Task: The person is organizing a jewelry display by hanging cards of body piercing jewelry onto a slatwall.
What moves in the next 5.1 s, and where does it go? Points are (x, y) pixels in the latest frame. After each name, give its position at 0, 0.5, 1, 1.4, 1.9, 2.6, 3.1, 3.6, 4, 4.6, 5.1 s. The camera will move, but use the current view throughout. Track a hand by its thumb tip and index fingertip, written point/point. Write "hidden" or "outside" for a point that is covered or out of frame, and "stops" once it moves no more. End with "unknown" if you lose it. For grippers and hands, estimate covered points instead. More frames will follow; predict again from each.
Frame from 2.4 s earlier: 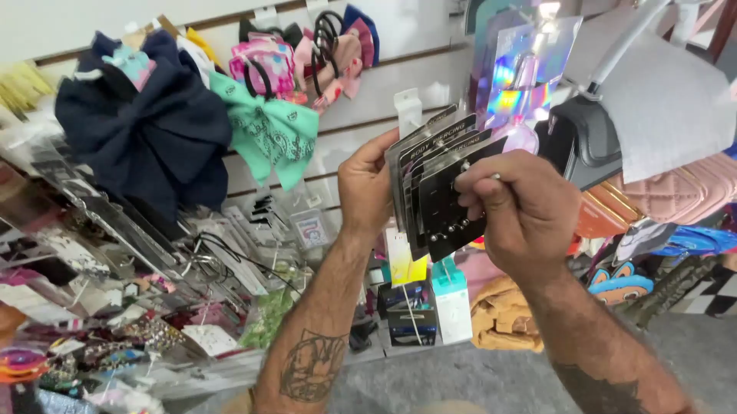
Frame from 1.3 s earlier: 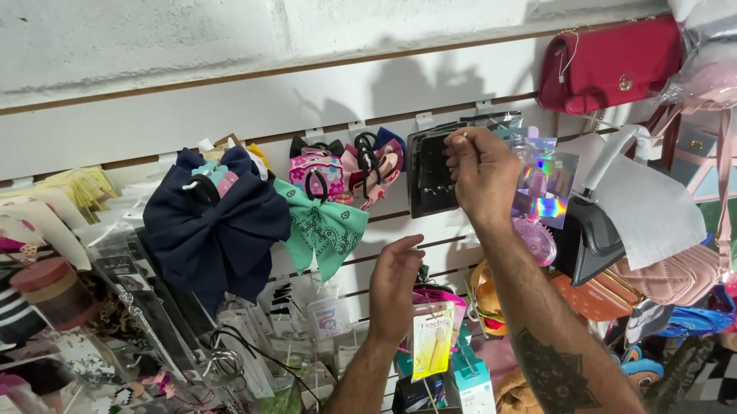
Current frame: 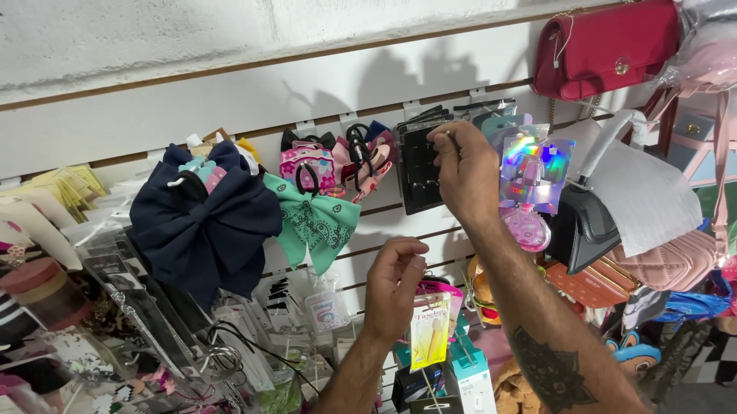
stack of black piercing cards on a peg hook: (421, 164) (447, 155) (436, 166) (431, 164) (434, 165) (436, 164) (434, 166) (436, 165) (437, 164) (440, 170) (440, 170)
left hand: (420, 260)/(426, 250) (429, 135)/(431, 120) (426, 134)/(425, 128) (409, 117)/(412, 122) (420, 124)/(425, 122) (434, 118)/(419, 125) (428, 106)/(408, 128) (438, 102)/(409, 127) (451, 97)/(406, 126) (418, 179)/(430, 175) outside
right hand: (443, 137)/(430, 138) (436, 192)/(454, 162) (434, 228)/(462, 189) (441, 234)/(468, 197) (445, 234)/(466, 200) (445, 239)/(458, 207) (450, 258)/(454, 228) (456, 271)/(458, 245) (460, 278)/(459, 252) (490, 314)/(482, 300) outside

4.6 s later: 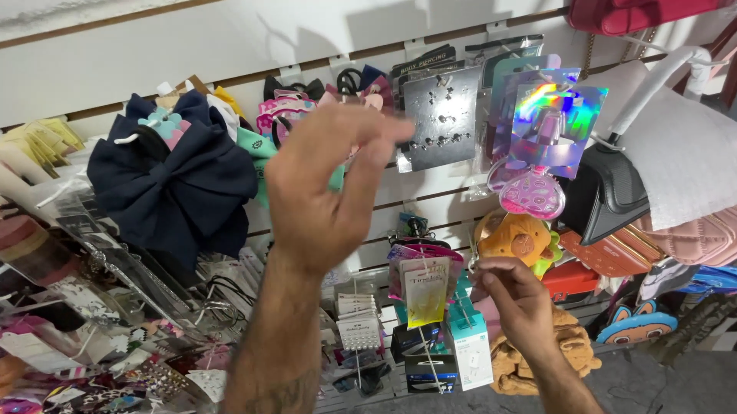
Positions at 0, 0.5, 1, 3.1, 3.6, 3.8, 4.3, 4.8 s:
left hand: (389, 138)/(410, 132) outside outside unknown
right hand: (488, 281)/(481, 266) (478, 379)/(465, 381) (426, 413)/outside (405, 211)/(437, 189) (333, 397)/(323, 401) outside outside outside

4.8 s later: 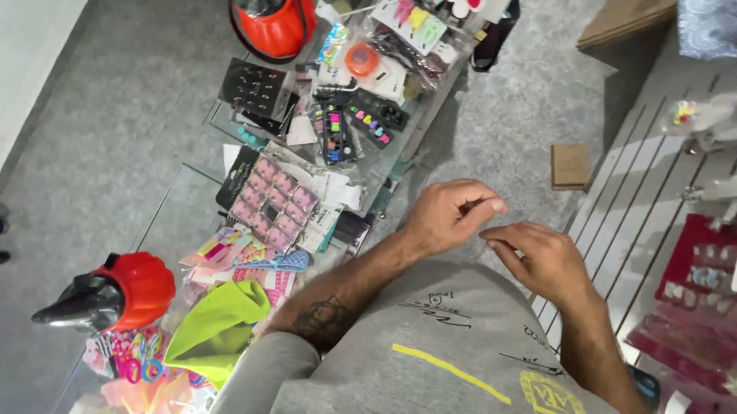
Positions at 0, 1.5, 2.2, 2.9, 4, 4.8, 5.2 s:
sleeved black card of colored gem piercings: (253, 87) (250, 90) (276, 57) (487, 165) (464, 182) (504, 179) (506, 177)
black Body Piercing card with photo strip: (272, 117) (272, 117) (272, 117) (270, 103) (446, 142) (488, 144) (491, 143)
sleeved white piercing card: hidden hidden hidden hidden (260, 99) (272, 106) (221, 61)
left hand: (499, 198)/(498, 208) (256, 110)/(270, 63) (282, 51)/(277, 22) (247, 90)/(223, 94) (423, 142)/(416, 142) (253, 122)/(230, 128) (186, 77)/(183, 71)
right hand: (490, 242)/(484, 239) (453, 210)/(445, 204) (466, 205)/(454, 191) (493, 174)/(493, 163) (477, 180)/(476, 174) (513, 177)/(511, 166) (515, 175)/(512, 165)

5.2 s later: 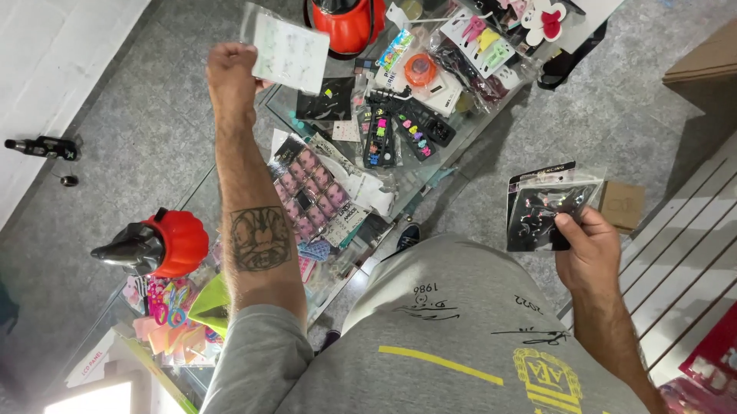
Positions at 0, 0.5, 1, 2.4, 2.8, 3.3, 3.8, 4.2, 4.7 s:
sleeved black card of colored gem piercings: (548, 215) (536, 218) (528, 213) (601, 239) (616, 300) outside outside outside outside
black Body Piercing card with photo strip: (540, 176) (525, 182) (530, 172) (603, 205) (631, 269) outside outside outside outside
sleeved white piercing card: (288, 51) (461, 180) (501, 185) (590, 195) (618, 259) outside outside outside outside
sleeved black piercing card with yellow sticker: (325, 100) (325, 100) (325, 100) (317, 67) (602, 110) outside outside outside hidden
left hand: (253, 60)/(252, 54) (448, 145)/(450, 140) (509, 177)/(501, 168) (320, 83)/(307, 66) (589, 129)/(591, 98) outside outside outside unknown
right hand: (559, 216)/(557, 204) (548, 216)/(546, 199) (541, 211)/(541, 203) (612, 239)/(612, 229) (631, 303)/(634, 292) outside outside outside outside

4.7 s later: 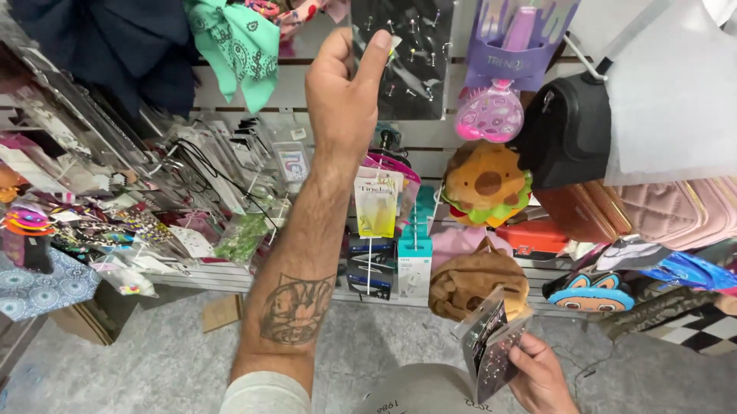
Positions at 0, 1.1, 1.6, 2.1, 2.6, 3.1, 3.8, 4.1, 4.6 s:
sleeved black card of colored gem piercings: (497, 361) (479, 327) (456, 294) (497, 297) (460, 279) (451, 250) (429, 212) (422, 199) (442, 187)
black Body Piercing card with photo strip: (488, 330) (464, 293) (445, 254) (437, 272) (412, 263) (375, 257) (335, 274) (385, 248) (403, 231)
sleeved white piercing card: (474, 325) (450, 283) (424, 258) (399, 233) (388, 239) (340, 235) (305, 235) (356, 209) (376, 191)
sleeved black piercing card with yellow sticker: (402, 58) (409, 45) (409, 45) hidden hidden hidden hidden hidden hidden
left hand: (383, 36)/(384, 56) (433, 310)/(438, 265) (419, 288)/(424, 276) (405, 267)/(406, 262) (401, 264)/(400, 254) (356, 263)/(349, 253) (324, 268)/(319, 248) (357, 241)/(369, 227) (381, 217)/(390, 217)
right hand: (510, 350)/(498, 341) (492, 322)/(484, 309) (477, 299)/(472, 283) (500, 293)/(490, 289) (474, 278)/(469, 272) (475, 252)/(462, 242) (450, 219)/(443, 203) (431, 223)/(423, 211) (415, 262)/(416, 251)

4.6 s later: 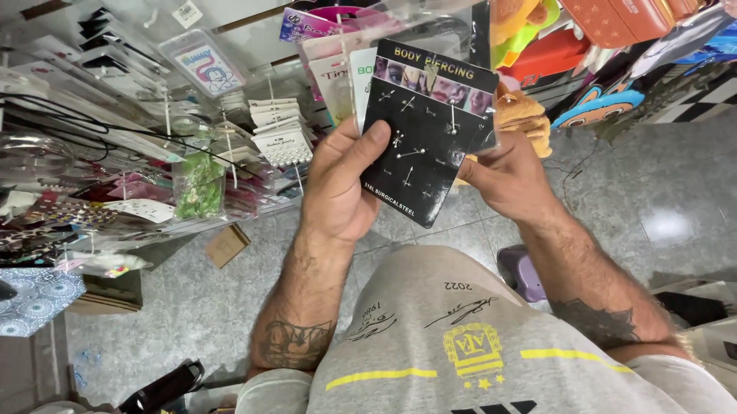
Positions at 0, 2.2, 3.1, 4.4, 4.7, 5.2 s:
sleeved black card of colored gem piercings: (461, 37) (494, 135) (493, 105) (377, 103) (350, 116) (395, 126)
black Body Piercing card with photo strip: (424, 132) (433, 182) (463, 178) (407, 158) (417, 149) outside
sleeved white piercing card: (363, 83) (402, 124) (420, 127) (349, 167) (354, 172) (365, 165)
left hand: (386, 122)/(396, 116) (420, 166)/(424, 135) (441, 169)/(440, 145) (361, 184)/(372, 174) (351, 182)/(356, 178) (344, 175)/(357, 189)
right hand: (438, 159)/(435, 144) outside (702, 161)/(693, 140) (442, 142)/(442, 139) (452, 126)/(458, 126) outside

